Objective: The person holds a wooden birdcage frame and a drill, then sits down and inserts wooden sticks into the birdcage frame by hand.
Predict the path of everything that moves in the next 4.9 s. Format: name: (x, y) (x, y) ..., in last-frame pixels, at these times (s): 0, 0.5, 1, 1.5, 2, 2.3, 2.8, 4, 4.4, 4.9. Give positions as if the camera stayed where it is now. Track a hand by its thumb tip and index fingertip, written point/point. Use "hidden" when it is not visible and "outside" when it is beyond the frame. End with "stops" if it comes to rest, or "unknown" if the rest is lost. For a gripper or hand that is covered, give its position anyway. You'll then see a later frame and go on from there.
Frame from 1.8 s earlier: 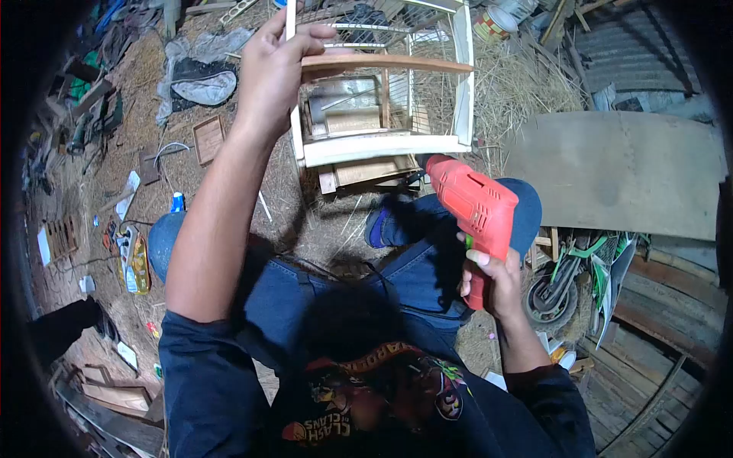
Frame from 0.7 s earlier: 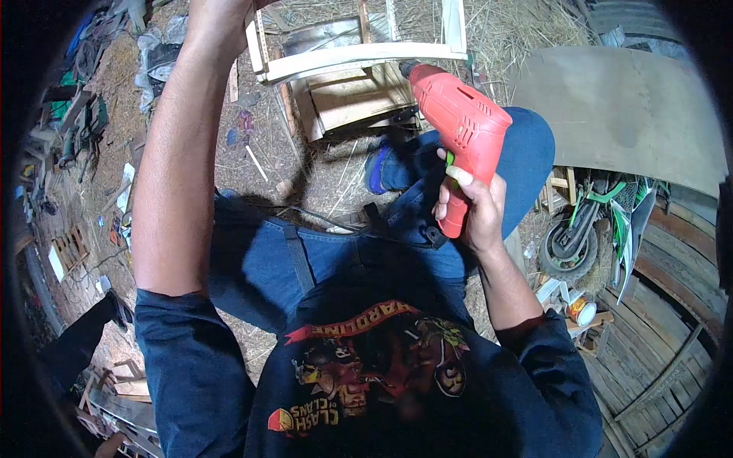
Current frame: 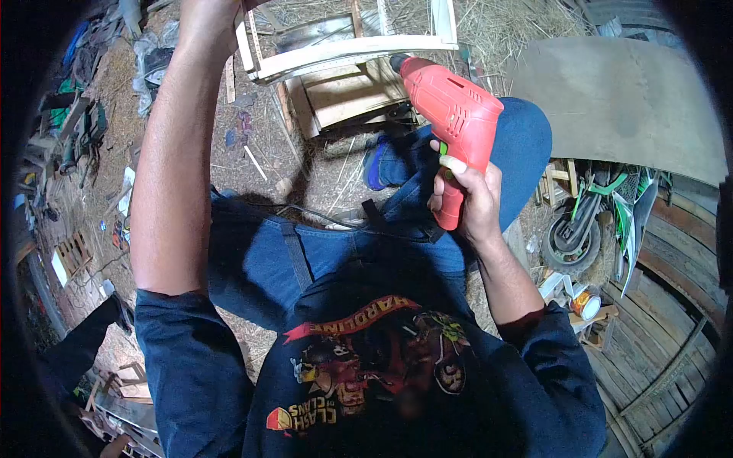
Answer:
wooden birdcage frame: (349, 34) (350, 33) (352, 34) (336, 22) (264, 14) (257, 21) (256, 26) (238, 77) (189, 64) (121, 80)
red electric drill: (455, 111) (454, 111) (457, 109) (450, 109) (438, 108) (427, 90) (416, 84) (408, 88) (358, 73) (290, 63)
left hand: outside outside outside outside (173, 13)/(186, 10) (171, 27)/(187, 18) (162, 30)/(166, 31) (184, 38)/(191, 47) (108, 56)/(122, 61) (61, 123)/(70, 119)
right hand: (451, 161)/(436, 149) (448, 160)/(433, 147) (449, 153)/(433, 144) (441, 161)/(429, 150) (430, 154)/(424, 147) (415, 138)/(411, 129) (400, 123)/(399, 121) (394, 124)/(394, 120) (345, 114)/(359, 110) (302, 98)/(318, 74)

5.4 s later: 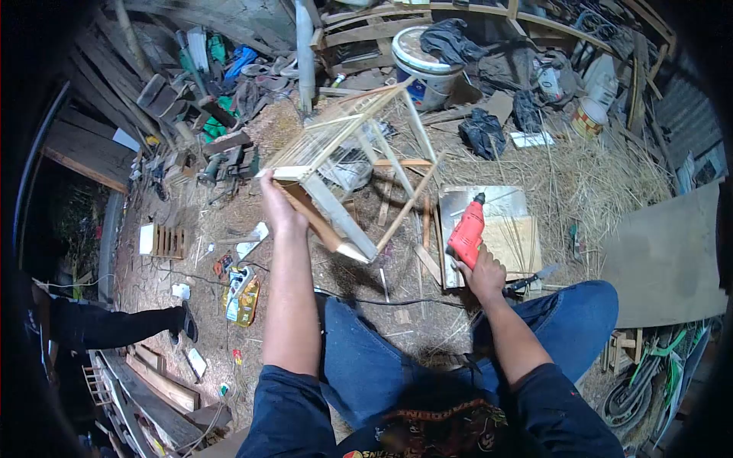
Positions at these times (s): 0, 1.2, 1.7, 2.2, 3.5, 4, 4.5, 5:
wooden birdcage frame: (349, 172) (419, 232) (419, 228) (417, 228) (420, 232) (418, 230) (409, 234) (445, 263)
red electric drill: (467, 235) (478, 248) stops
left hand: (266, 168)/(282, 163) (326, 173)/(339, 178) (326, 172)/(340, 179) (322, 169)/(337, 171) (327, 164)/(343, 175) (325, 164)/(340, 170) (306, 162)/(324, 166) (348, 179)/(365, 197)
right hand: (459, 266)/(484, 246) (496, 203)/(498, 192) (497, 197)/(498, 183) (471, 209)/(479, 199) (437, 212)/(453, 215) (483, 197)/(485, 185) (479, 198)/(476, 195) (516, 218)/(521, 221)

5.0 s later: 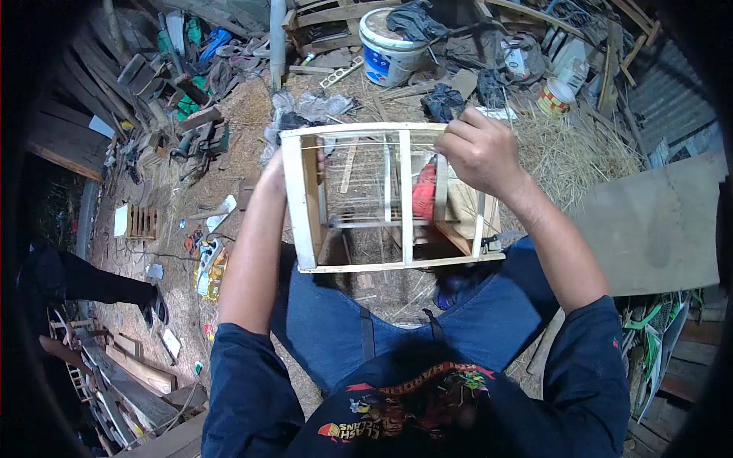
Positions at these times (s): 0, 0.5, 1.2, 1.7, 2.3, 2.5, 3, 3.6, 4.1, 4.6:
wooden birdcage frame: (387, 197) (419, 201) (419, 198) (423, 192) (412, 186) (412, 184) (412, 182) (407, 182) (412, 184) (414, 185)
left hand: (302, 131)/(318, 145) (348, 148)/(358, 164) (348, 145)/(360, 161) (339, 139)/(351, 158) (353, 148)/(342, 143) (356, 153)/(343, 133) (353, 150)/(344, 136) (348, 147)/(341, 135) (349, 148)/(342, 134) (354, 144)/(348, 131)
right hand: (448, 147)/(452, 149) (465, 160)/(469, 162) (426, 179)/(433, 197) (431, 171)/(438, 190) (458, 155)/(461, 148) (458, 151)/(460, 148) (454, 150)/(456, 146) (468, 151)/(472, 150) (493, 158)/(498, 156) (499, 166)/(503, 161)

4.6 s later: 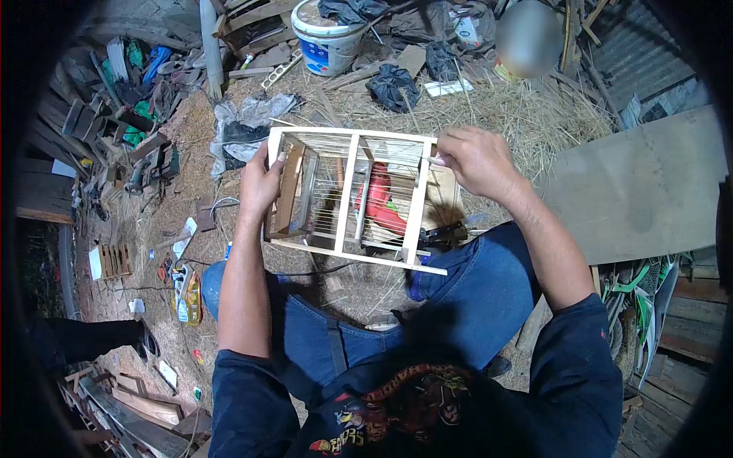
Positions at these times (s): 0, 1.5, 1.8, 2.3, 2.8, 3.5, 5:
wooden birdcage frame: (349, 195) (346, 193) (351, 195) (321, 179) (304, 187) (302, 183) (298, 180)
black-handled knife: hidden hidden hidden (454, 225) (454, 225) (454, 225) (495, 183)
thin wooden stick: (366, 140) (355, 132) (376, 142) (471, 134) (435, 172) hidden hidden
left hand: (281, 158)/(275, 144) (285, 138)/(277, 135) (285, 139)/(276, 131) (248, 142)/(239, 137) (231, 147)/(223, 137) (230, 147)/(223, 136) (221, 156)/(218, 149)
right hand: (443, 159)/(448, 152) (423, 162)/(441, 159) (438, 177)/(449, 173) (513, 178)/(525, 179) (452, 215)/(456, 213) (495, 203)/(489, 193) (502, 202)/(508, 204)

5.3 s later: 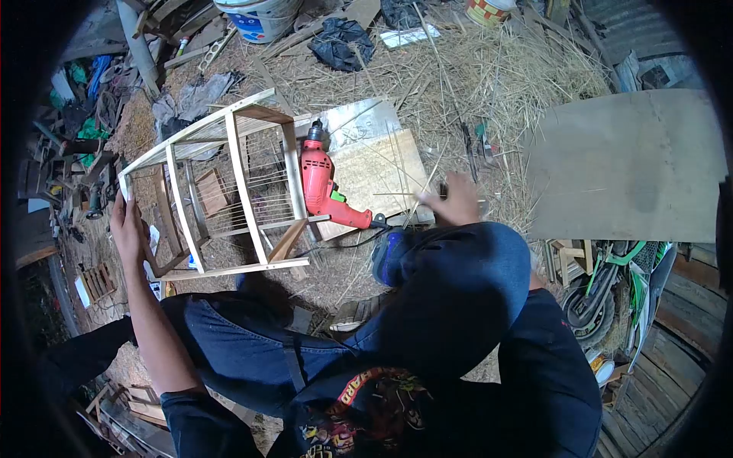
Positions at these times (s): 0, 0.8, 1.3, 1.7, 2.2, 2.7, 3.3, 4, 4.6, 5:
wooden birdcage frame: (218, 189) (216, 193) (207, 202) (199, 209) (193, 214) (189, 221) (187, 224) (184, 229) stops
bunch of thin wooden sticks: (407, 185) (407, 185) (397, 177) (413, 188) (413, 188) (404, 170) (389, 150) (381, 148) (408, 149) (416, 144)
left hand: (131, 197)/(129, 186) (131, 197)/(132, 187) (121, 211)/(121, 204) (118, 223)/(116, 214) (115, 235)/(115, 228) (111, 238)/(107, 226) (111, 244)/(110, 236) stops
right hand: (421, 198)/(453, 172) (394, 191)/(410, 164) (396, 185)/(402, 163) (448, 206)/(441, 198) (457, 208)/(453, 199) (402, 186)/(421, 179) (388, 171)/(403, 166) (392, 162)/(399, 161) (406, 130)/(406, 147) (406, 131)/(405, 150)

